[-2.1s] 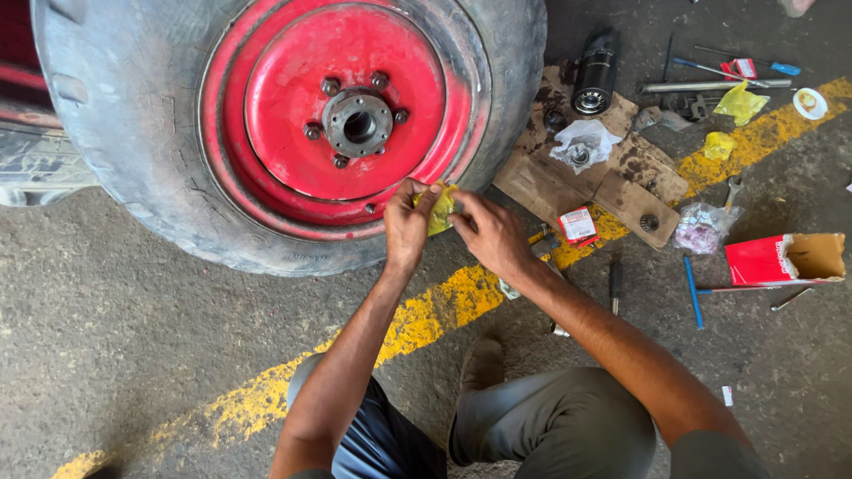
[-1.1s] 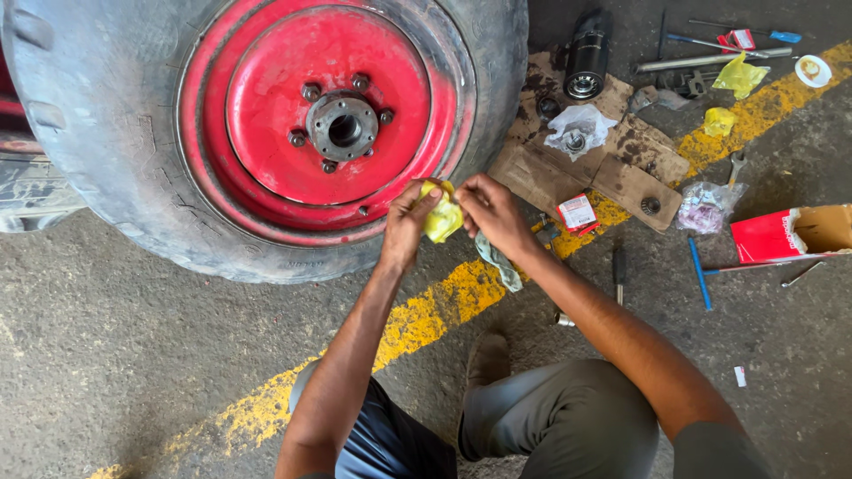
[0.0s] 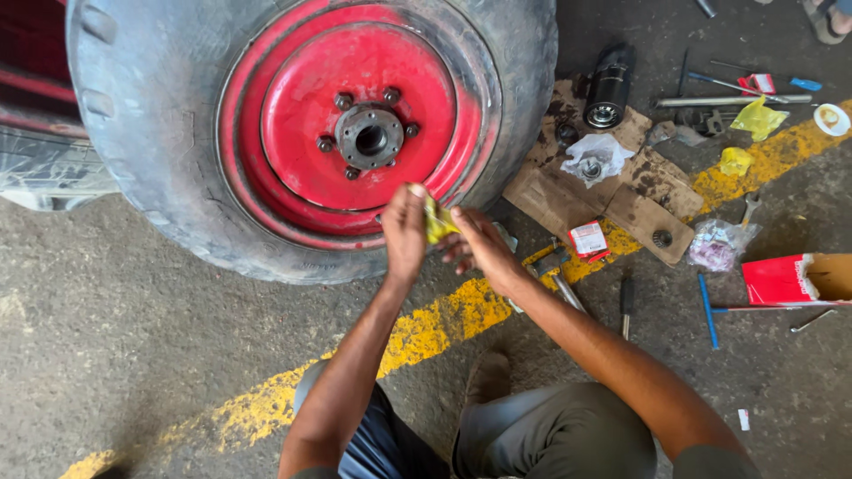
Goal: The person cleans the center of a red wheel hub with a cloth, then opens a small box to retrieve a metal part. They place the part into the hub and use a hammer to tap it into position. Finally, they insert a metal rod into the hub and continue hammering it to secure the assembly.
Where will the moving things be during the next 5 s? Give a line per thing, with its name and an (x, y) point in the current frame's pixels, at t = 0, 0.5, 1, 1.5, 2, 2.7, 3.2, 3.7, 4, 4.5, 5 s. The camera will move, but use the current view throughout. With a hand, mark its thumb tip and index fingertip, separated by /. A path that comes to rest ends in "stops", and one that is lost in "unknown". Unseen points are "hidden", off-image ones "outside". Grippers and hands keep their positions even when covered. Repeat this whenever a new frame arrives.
yellow plastic bag: (437, 222) (435, 229) (459, 204) (459, 208) (465, 199) (456, 203) (440, 218) (435, 226) (436, 218) (444, 212) (468, 203)
left hand: (418, 189)/(429, 205) (405, 186)/(422, 201) (452, 205)/(443, 195) (439, 195)/(448, 199) (451, 207)/(448, 201) (442, 202)/(440, 189) (428, 193)/(436, 201) (414, 198)/(428, 206) (418, 197)/(429, 212) (417, 192)/(423, 219) (466, 228)/(462, 235)
right hand: (458, 214)/(448, 222) (455, 218)/(448, 209) (461, 216)/(470, 197) (469, 209)/(467, 191) (469, 210)/(474, 186) (452, 207)/(463, 194) (443, 227)/(445, 218) (443, 235)/(434, 213) (449, 221)/(445, 204) (435, 227)/(452, 207) (469, 204)/(477, 208)

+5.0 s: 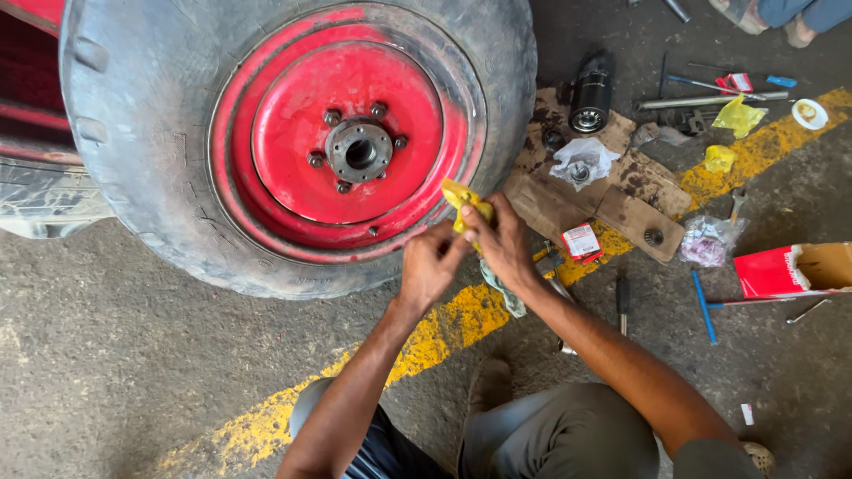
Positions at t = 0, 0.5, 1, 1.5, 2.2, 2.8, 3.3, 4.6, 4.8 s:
yellow plastic bag: (466, 208) (465, 227) (454, 244) (455, 241) (417, 234) (415, 271) (431, 245) (558, 221) (558, 221)
left hand: (465, 232)/(461, 239) (421, 223)/(431, 226) (424, 214)/(414, 210) (435, 227)/(431, 219) (389, 201)/(395, 202) (283, 192)/(300, 198) (413, 226)/(408, 239) (406, 229)/(436, 222) (416, 230)/(437, 222)
right hand: (467, 208)/(475, 211) (482, 200)/(462, 218) (469, 225)/(440, 239) (460, 227)/(445, 242) (419, 259)/(421, 260) (442, 305)/(420, 276) (455, 223)/(445, 228) (432, 254)/(432, 236) (440, 244)/(435, 231)

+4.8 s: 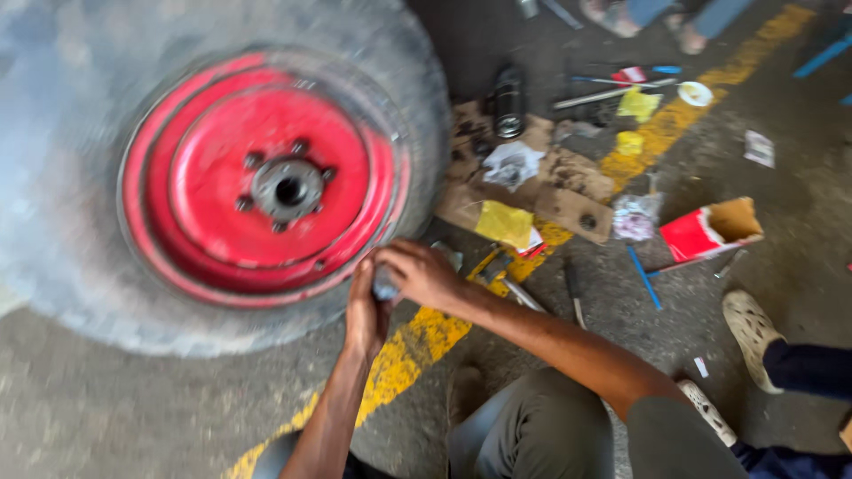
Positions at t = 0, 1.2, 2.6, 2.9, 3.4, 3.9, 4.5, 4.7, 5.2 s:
clear plastic wrapper: (385, 282) (383, 269) (352, 262) (344, 277) (329, 260) (331, 260) (347, 248) stops
metal bearing ring: (385, 282) (384, 269) (352, 262) (346, 276) (347, 270) (348, 269) (342, 263) (347, 272) (357, 257)
left hand: (357, 263)/(378, 251) (382, 270)/(376, 259) (336, 272)/(330, 258) (322, 274)/(315, 262) (288, 267)/(282, 250) (334, 266)/(355, 256) (337, 276)/(337, 254) (338, 272)/(337, 254) (335, 260)/(354, 253)
right hand: (381, 274)/(374, 262) (395, 269)/(384, 252) (365, 229)/(354, 228) (346, 286)/(331, 265) (354, 262)/(341, 252) (359, 242)/(347, 248) (379, 233)/(372, 231) (357, 262)/(357, 250) (364, 255)/(367, 259)

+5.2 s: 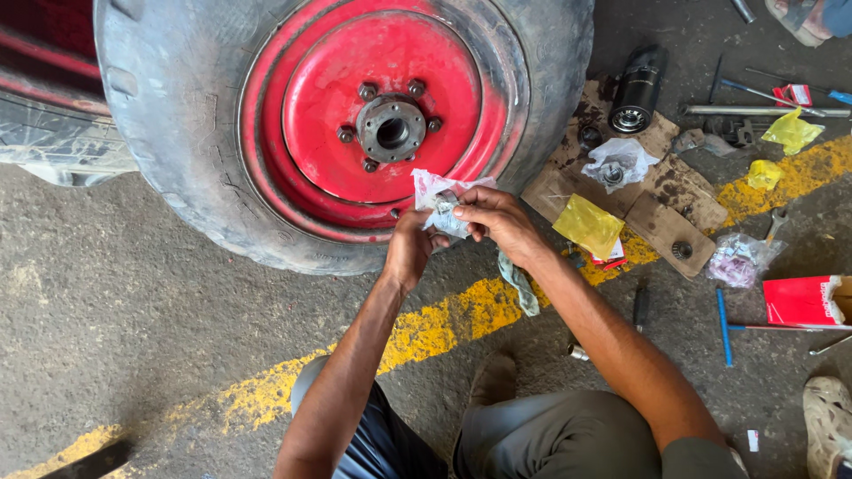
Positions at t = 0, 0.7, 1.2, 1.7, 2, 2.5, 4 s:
clear plastic wrapper: (446, 201) (466, 228) (532, 303) (547, 220) (540, 209) stops
metal bearing ring: (449, 209) (516, 185) (578, 275) (574, 320) (584, 286) (534, 218) (376, 133)
left hand: (427, 205)/(445, 203) (446, 235)/(447, 214) (519, 297)/(517, 276) (540, 234)/(533, 205) (547, 228)/(540, 214) (523, 220)/(524, 211) (362, 145)/(353, 144)
right hand: (458, 209)/(458, 213) (528, 181)/(525, 186) (589, 275)/(586, 279) (573, 319)/(574, 320) (583, 291)/(581, 283) (534, 215)/(525, 227) (389, 126)/(398, 127)

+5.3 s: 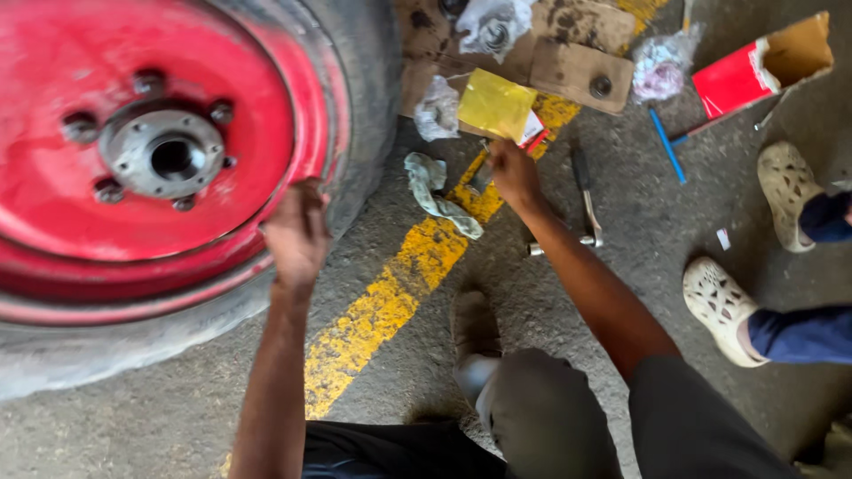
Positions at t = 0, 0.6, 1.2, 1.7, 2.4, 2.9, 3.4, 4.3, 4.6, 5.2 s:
metal bearing ring: (176, 158) (154, 165) (144, 174) (136, 172) stops
steel hammer: (490, 181) (467, 186) (215, 182) (193, 173) (208, 223) (232, 190) (166, 166) (222, 198) (187, 177) (203, 245)
left hand: (307, 194)/(314, 186) (197, 198)/(155, 177) (132, 196)/(58, 184) (125, 199)/(60, 185) (85, 246)/(41, 194) (86, 244)/(50, 194) (83, 245)/(25, 184) (76, 276)/(29, 220) (88, 274)/(35, 219) (99, 277)/(42, 221)
right hand: (488, 162)/(492, 158) (468, 214)/(482, 219) (221, 218)/(236, 198) (208, 199)/(222, 182) (213, 225)/(229, 199) (262, 208)/(273, 187) (188, 201)/(211, 185) (236, 220)/(248, 201) (216, 207)/(240, 192) (246, 236)/(245, 224)

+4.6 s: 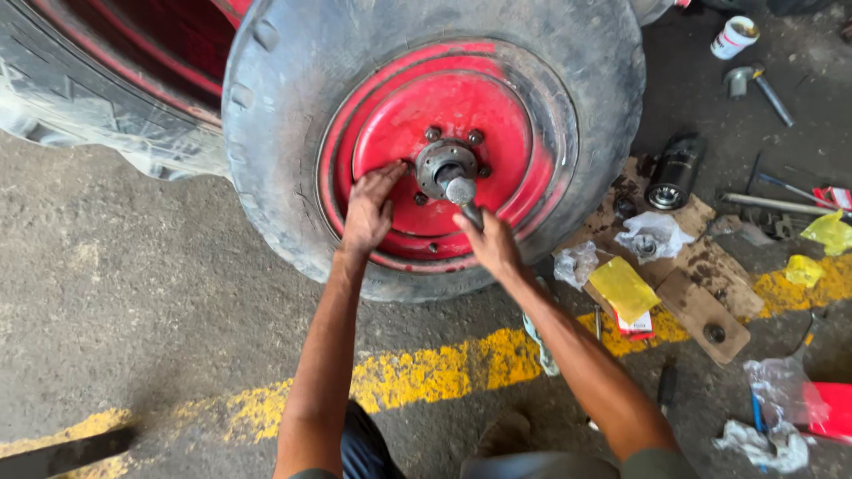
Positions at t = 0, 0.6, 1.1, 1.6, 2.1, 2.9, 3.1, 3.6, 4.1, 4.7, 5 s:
steel hammer: (462, 194) (437, 234) (514, 210) (495, 216) (502, 210) (480, 207) (466, 186) (500, 196) (475, 217) (474, 198) (471, 196)
right hand: (458, 220)/(473, 221) (459, 246)/(464, 239) (489, 222)/(491, 229) (476, 233)/(476, 238) (479, 225)/(476, 238) (479, 228)/(483, 224) (464, 205)/(469, 204) (493, 212)/(488, 229) (476, 236)/(487, 237) (479, 215)/(491, 219) (476, 216)/(487, 216)

